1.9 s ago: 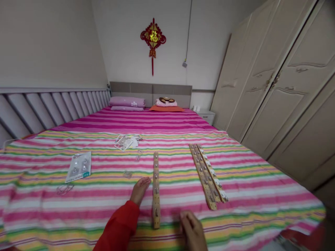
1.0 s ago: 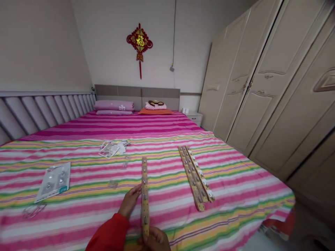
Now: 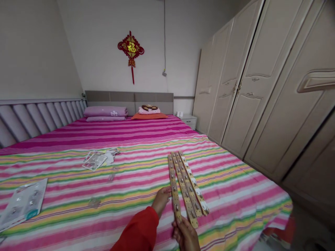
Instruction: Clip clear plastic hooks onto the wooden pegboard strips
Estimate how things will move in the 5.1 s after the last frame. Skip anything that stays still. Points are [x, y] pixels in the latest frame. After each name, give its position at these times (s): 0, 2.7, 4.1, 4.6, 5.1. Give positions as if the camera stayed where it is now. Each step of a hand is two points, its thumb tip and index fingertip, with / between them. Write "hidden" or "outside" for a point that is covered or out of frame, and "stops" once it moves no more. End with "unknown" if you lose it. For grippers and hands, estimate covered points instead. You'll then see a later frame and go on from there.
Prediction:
left hand: [172, 194]/[174, 187] [82, 185]/[83, 182] [48, 219]/[55, 209] unknown
right hand: [178, 218]/[175, 217] [146, 213]/[148, 215] [147, 213]/[148, 219] unknown

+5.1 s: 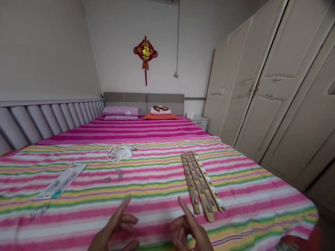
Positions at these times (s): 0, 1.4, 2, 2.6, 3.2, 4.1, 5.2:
wooden pegboard strip: [189, 181] [189, 181] [187, 180] [154, 165] [131, 171] [130, 178] [142, 184]
left hand: [130, 233]/[119, 192] [159, 214]/[157, 207] [193, 196]/[181, 185] [155, 176]/[158, 180] [126, 166]/[128, 171] unknown
right hand: [174, 230]/[182, 197] [201, 214]/[199, 218] [191, 194]/[190, 201] [158, 181]/[153, 185] [136, 181]/[133, 192] [141, 197]/[138, 195] [146, 193]/[140, 206]

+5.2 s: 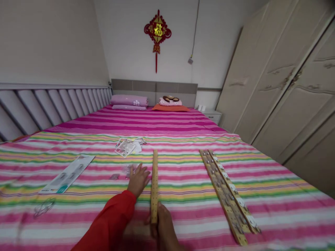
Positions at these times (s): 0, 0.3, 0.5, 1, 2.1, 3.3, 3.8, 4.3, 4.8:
wooden pegboard strip: [221, 195] [221, 195] [221, 195] [218, 194] [183, 190] [143, 170] [145, 185] [152, 187] [164, 189]
left hand: [148, 177]/[150, 175] [139, 173]/[141, 171] [157, 186]/[157, 181] [226, 227]/[217, 221] [187, 213]/[187, 218] [131, 156]/[131, 156] [125, 153]/[128, 153] [122, 155]/[125, 156] [152, 194]/[154, 187]
right hand: [160, 200]/[153, 213] [165, 210]/[164, 211] [216, 221]/[218, 213] [240, 240]/[244, 239] [194, 202]/[183, 209] [142, 177]/[140, 173] [151, 208]/[149, 197] [163, 222]/[157, 210] [165, 198]/[163, 199]

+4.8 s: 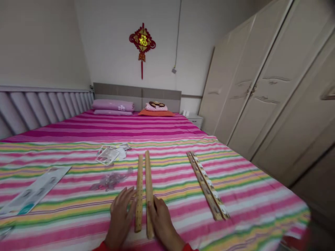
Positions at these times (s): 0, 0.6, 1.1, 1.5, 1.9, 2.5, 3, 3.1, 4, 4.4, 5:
wooden pegboard strip: [203, 185] [204, 188] [197, 189] [188, 202] [161, 185] [127, 174] [131, 177] [131, 178] [133, 195] [130, 197] [159, 188]
left hand: [136, 199]/[138, 191] [169, 222]/[171, 218] [194, 215]/[193, 214] [190, 222]/[193, 230] [148, 212]/[154, 208] [122, 176]/[125, 175] [123, 161]/[126, 165] [122, 161]/[125, 163] [111, 156]/[117, 159] [120, 166]/[119, 161] [141, 194]/[143, 185]
right hand: [149, 201]/[147, 202] [221, 215]/[223, 217] [204, 221]/[204, 232] [199, 221]/[187, 217] [161, 201]/[157, 199] [125, 181]/[122, 181] [129, 182]/[125, 188] [129, 183]/[125, 189] [140, 216]/[138, 210] [133, 208]/[128, 215] [164, 193]/[159, 192]

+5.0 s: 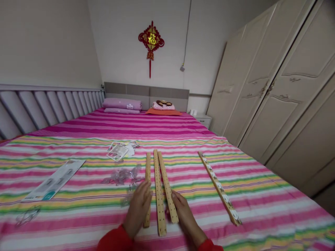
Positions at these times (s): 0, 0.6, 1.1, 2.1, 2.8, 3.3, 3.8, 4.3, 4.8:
wooden pegboard strip: [159, 192] [155, 182] stops
wooden pegboard strip: [167, 187] [161, 187] [160, 183] stops
wooden pegboard strip: [219, 188] [219, 188] [219, 188] [211, 180] [202, 176] [143, 167] [128, 180] [135, 186] [137, 186]
left hand: [149, 191]/[151, 182] [160, 200]/[154, 186] [159, 199]/[155, 187] [159, 199]/[154, 187] [159, 198]/[154, 187] [144, 174]/[145, 171] unknown
right hand: [172, 192]/[166, 190] [165, 198]/[160, 199] [255, 223]/[251, 226] [222, 202]/[226, 206] [207, 187]/[204, 191] [147, 178]/[143, 188] [131, 195]/[130, 206] [142, 207]/[138, 215] [145, 214]/[141, 213]

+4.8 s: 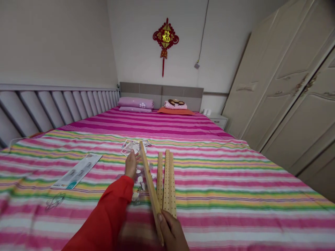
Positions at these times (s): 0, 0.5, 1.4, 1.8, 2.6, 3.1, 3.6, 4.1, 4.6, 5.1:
wooden pegboard strip: [166, 187] [166, 187] [166, 191] [164, 192] [166, 196] stops
wooden pegboard strip: [150, 186] [173, 196] [183, 198] [178, 197] stops
left hand: [134, 149]/[138, 153] [141, 156]/[141, 158] [172, 231]/[164, 197] [166, 232]/[165, 202] [152, 176]/[151, 180] [165, 241]/[167, 238] [116, 210]/[149, 228] [135, 198]/[143, 226] [132, 200]/[130, 202] [136, 199]/[136, 190]
right hand: [158, 218]/[154, 215] [190, 232]/[180, 222] [188, 220]/[180, 205] [181, 219]/[174, 206] [185, 223]/[181, 216] [196, 249]/[187, 245] [274, 222]/[240, 244] [224, 197]/[218, 227] [214, 204]/[209, 235] [200, 209]/[199, 240]

